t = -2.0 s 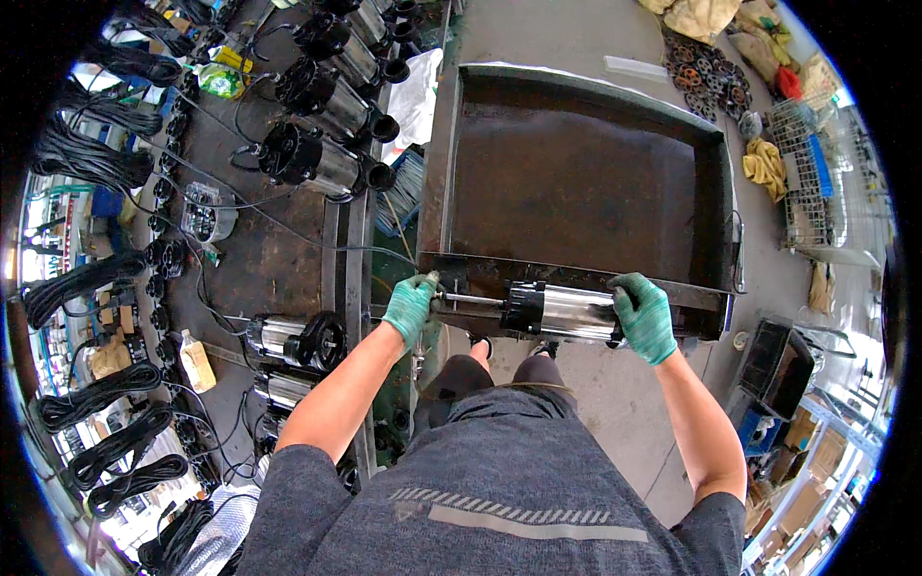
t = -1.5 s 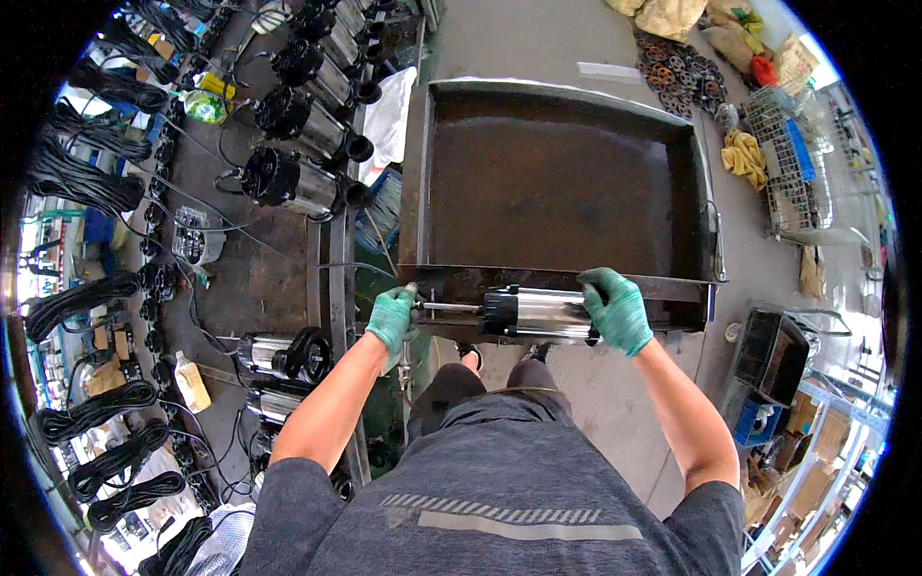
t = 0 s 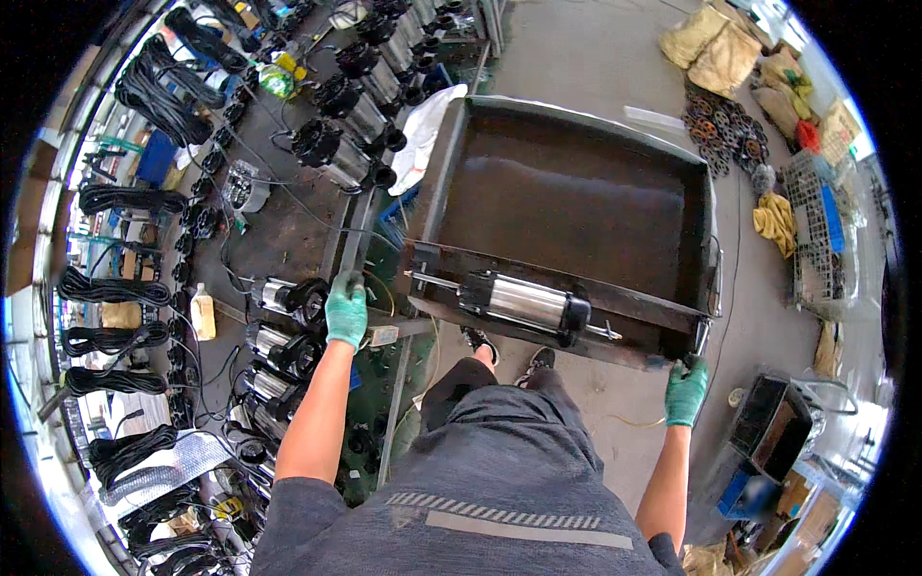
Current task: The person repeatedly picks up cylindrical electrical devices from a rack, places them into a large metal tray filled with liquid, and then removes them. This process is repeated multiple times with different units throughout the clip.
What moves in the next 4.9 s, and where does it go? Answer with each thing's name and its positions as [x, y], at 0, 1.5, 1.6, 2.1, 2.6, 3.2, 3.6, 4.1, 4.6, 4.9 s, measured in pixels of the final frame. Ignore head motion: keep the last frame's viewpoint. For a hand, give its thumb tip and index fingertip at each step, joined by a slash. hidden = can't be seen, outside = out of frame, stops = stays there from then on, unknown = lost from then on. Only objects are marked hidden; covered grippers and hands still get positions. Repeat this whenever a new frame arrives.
steel submersible pump with black ends: [526, 302] [561, 226] [559, 226] [547, 227] stops
air nozzle with yellow hose: [699, 343] [715, 296] stops
left hand: [360, 285]/[360, 272] [441, 223]/[442, 217] [440, 220]/[439, 213] [435, 217]/[429, 210] [433, 215]/[425, 209] stops
right hand: [674, 362]/[685, 356] [592, 223]/[596, 214] [589, 223]/[592, 211] [606, 237]/[611, 227] [663, 266]/[667, 275] [659, 270]/[663, 279] stops

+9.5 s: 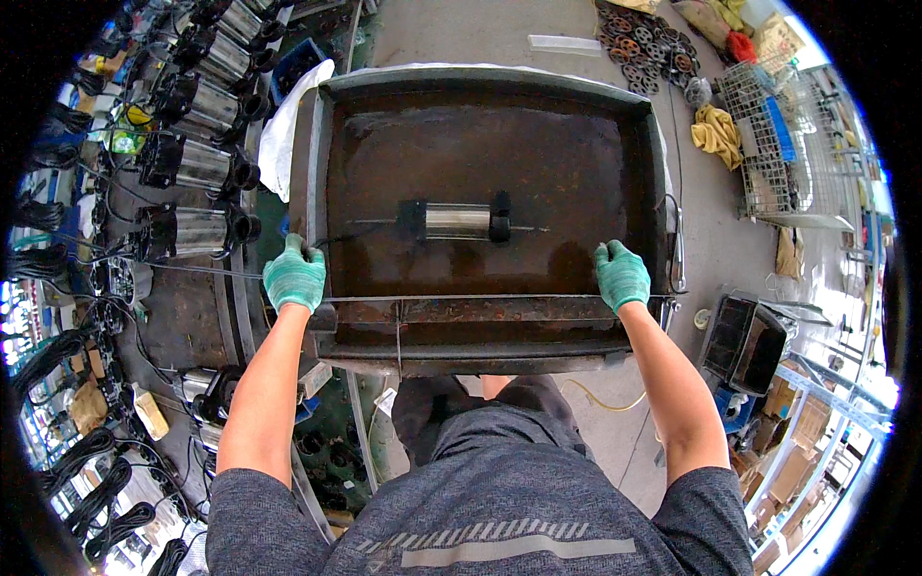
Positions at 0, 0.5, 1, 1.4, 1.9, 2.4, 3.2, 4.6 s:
steel submersible pump with black ends: [457, 222] [457, 222] [457, 222] [457, 222] [457, 222] [458, 222] [454, 231] [443, 237]
left hand: [309, 250]/[301, 246] [309, 250]/[301, 246] [308, 248]/[299, 244] [308, 249]/[298, 240] [331, 246]/[328, 231] [487, 226]/[482, 224] [462, 228]/[449, 227] [447, 244]/[434, 241]

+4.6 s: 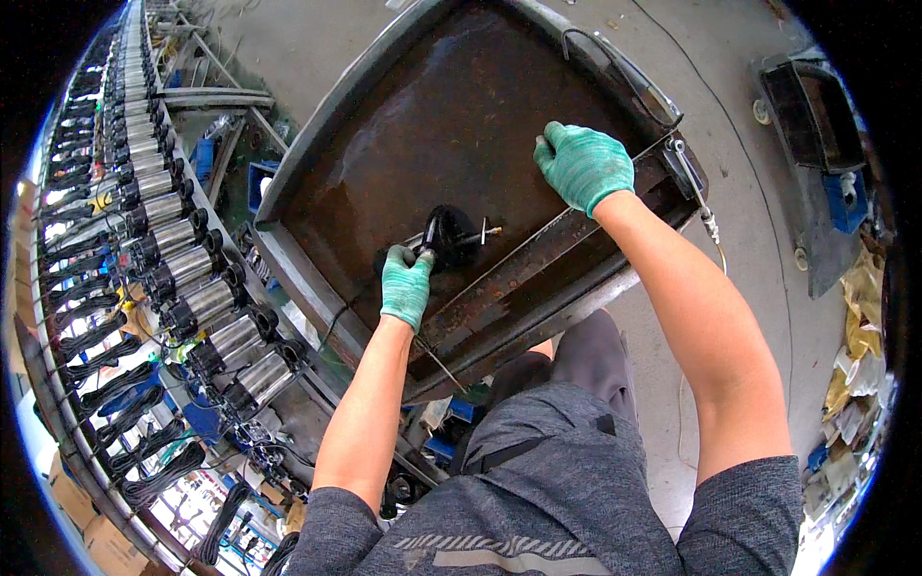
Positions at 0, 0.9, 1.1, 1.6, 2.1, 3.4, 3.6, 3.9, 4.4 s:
steel submersible pump with black ends: [428, 248] [369, 351] [383, 383] [477, 339] [479, 338] [472, 344] stops
metal T-handle plug rod: [375, 275] [375, 275] [375, 275] [375, 275] [420, 351] [443, 317] [440, 323] [446, 312] [446, 313]
metal T-handle air inlet rod: [483, 233] [452, 295] [478, 309] [572, 277] [572, 296] [575, 325] stops
left hand: [430, 254]/[416, 261] [380, 381]/[357, 389] [422, 399]/[399, 409] [555, 349]/[526, 346] [400, 403]/[380, 391] [405, 362]/[406, 352] [416, 385]/[403, 367] [402, 356]/[416, 355] [402, 354]/[414, 352]
right hand: [544, 141]/[556, 143] [487, 328]/[453, 301] [505, 327]/[480, 317] [584, 285]/[563, 275] [587, 298]/[551, 281] [485, 314]/[491, 302] stops

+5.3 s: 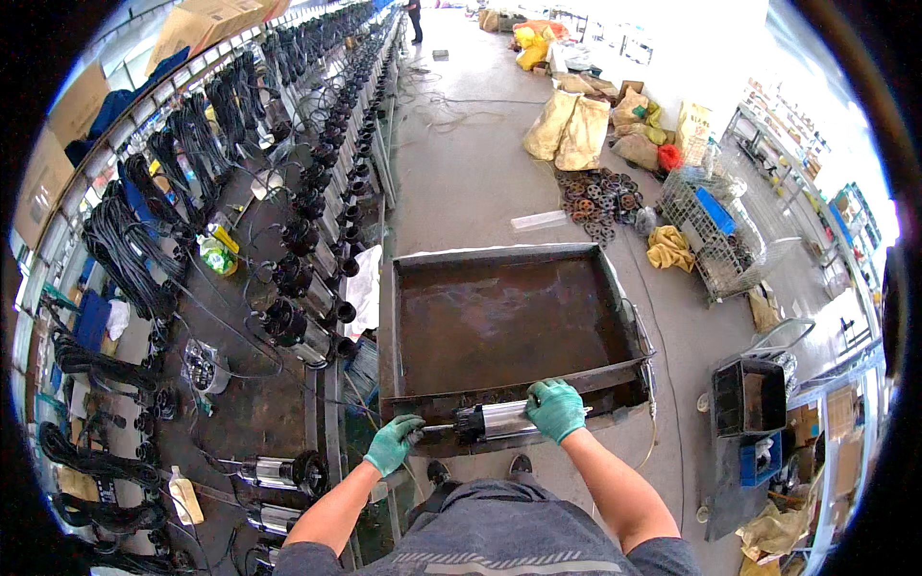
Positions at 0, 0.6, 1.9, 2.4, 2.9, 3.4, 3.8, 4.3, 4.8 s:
metal T-handle plug rod: [436, 428] [435, 427] [395, 411] hidden hidden hidden hidden hidden hidden
metal T-handle air inlet rod: [586, 410] [586, 410] [586, 410] [586, 410] [564, 410] stops
left hand: [420, 431]/[419, 423] [413, 425]/[414, 424] [351, 395]/[361, 399] [458, 437]/[446, 401] [471, 436]/[461, 397] [472, 446]/[465, 401] stops
right hand: [533, 398]/[536, 394] [535, 398]/[537, 392] [532, 398]/[534, 392] [532, 389]/[535, 385] [562, 405]/[565, 418] [565, 416]/[565, 421] [565, 418]/[570, 422] [573, 407]/[564, 405] [576, 421]/[568, 417]

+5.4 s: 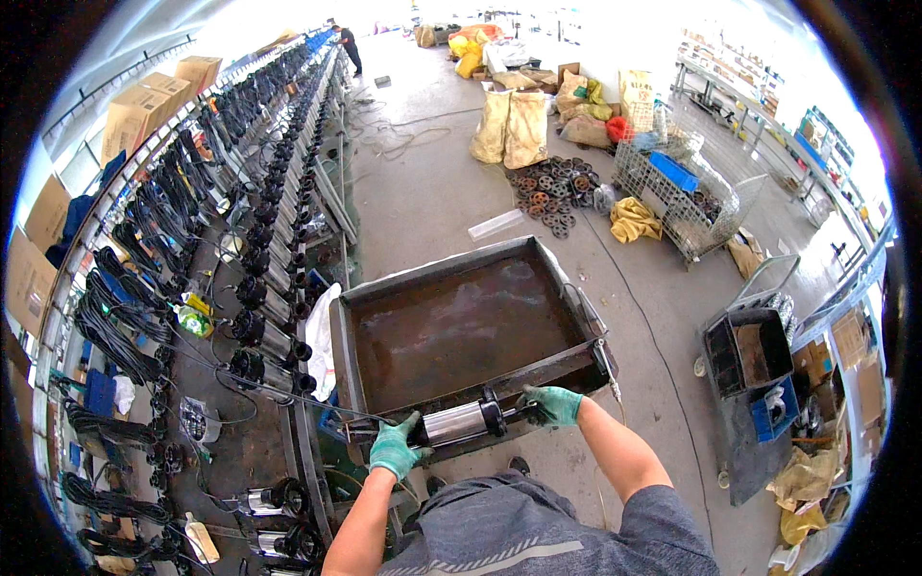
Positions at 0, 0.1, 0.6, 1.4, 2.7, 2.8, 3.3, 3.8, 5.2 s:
steel submersible pump with black ends: [455, 423] [455, 423] [452, 424] [511, 396] [516, 396] [516, 397] [491, 405] [437, 422] [291, 449]
metal T-handle air inlet rod: [523, 409] [522, 410] [520, 407] [598, 359] hidden hidden hidden hidden hidden
left hand: [429, 455]/[415, 412] [430, 455]/[416, 411] [419, 440]/[401, 416] [358, 398]/[370, 405] [383, 411]/[387, 412] [383, 411]/[387, 413] [316, 410]/[325, 419] [281, 438]/[292, 449] [199, 454]/[203, 458]
right hand: [522, 395]/[512, 400] [523, 408]/[512, 404] [528, 397]/[521, 390] [593, 378]/[598, 370] [557, 401]/[560, 395] [557, 401]/[559, 396] [547, 395]/[554, 390] [499, 401]/[506, 392] [323, 426]/[325, 418]

